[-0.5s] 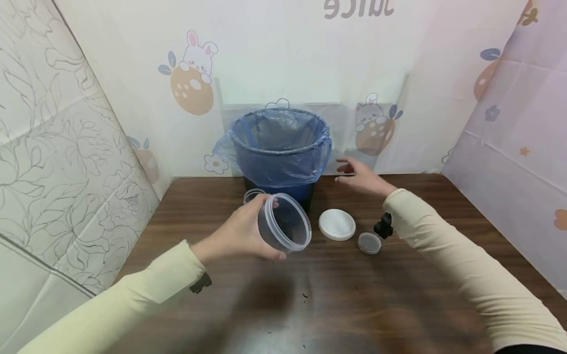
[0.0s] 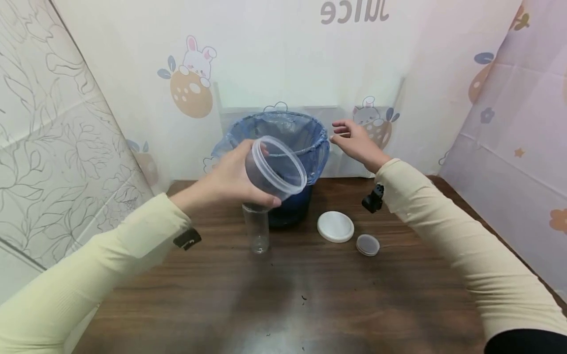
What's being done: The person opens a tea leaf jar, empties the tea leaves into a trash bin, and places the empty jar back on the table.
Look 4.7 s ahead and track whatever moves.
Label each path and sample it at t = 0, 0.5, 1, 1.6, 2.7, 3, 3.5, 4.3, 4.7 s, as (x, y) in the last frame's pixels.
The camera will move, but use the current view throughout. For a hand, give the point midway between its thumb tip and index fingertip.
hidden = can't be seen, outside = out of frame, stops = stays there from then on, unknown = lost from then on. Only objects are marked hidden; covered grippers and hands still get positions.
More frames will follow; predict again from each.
wide clear plastic tea jar: (274, 167) (267, 125) (263, 108) (263, 111) (264, 120) stops
left hand: (280, 175) (272, 128) (268, 104) (270, 109) (271, 120) stops
right hand: (341, 130) (336, 116) (328, 113) (325, 124) stops

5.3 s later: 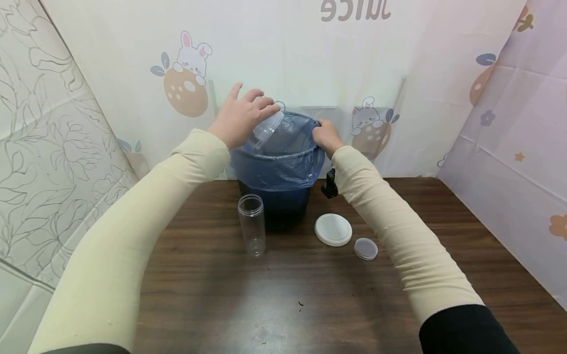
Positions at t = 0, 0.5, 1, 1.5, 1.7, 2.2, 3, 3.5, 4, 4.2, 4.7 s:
wide clear plastic tea jar: (262, 125) (265, 131) (261, 127) (267, 114) (267, 107) (279, 115) (293, 177) (298, 207) (301, 229) (301, 234) (298, 243)
left hand: (272, 112) (274, 120) (271, 111) (274, 113) (273, 106) (285, 112) (301, 173) (307, 207) (307, 230) (307, 235) (303, 244)

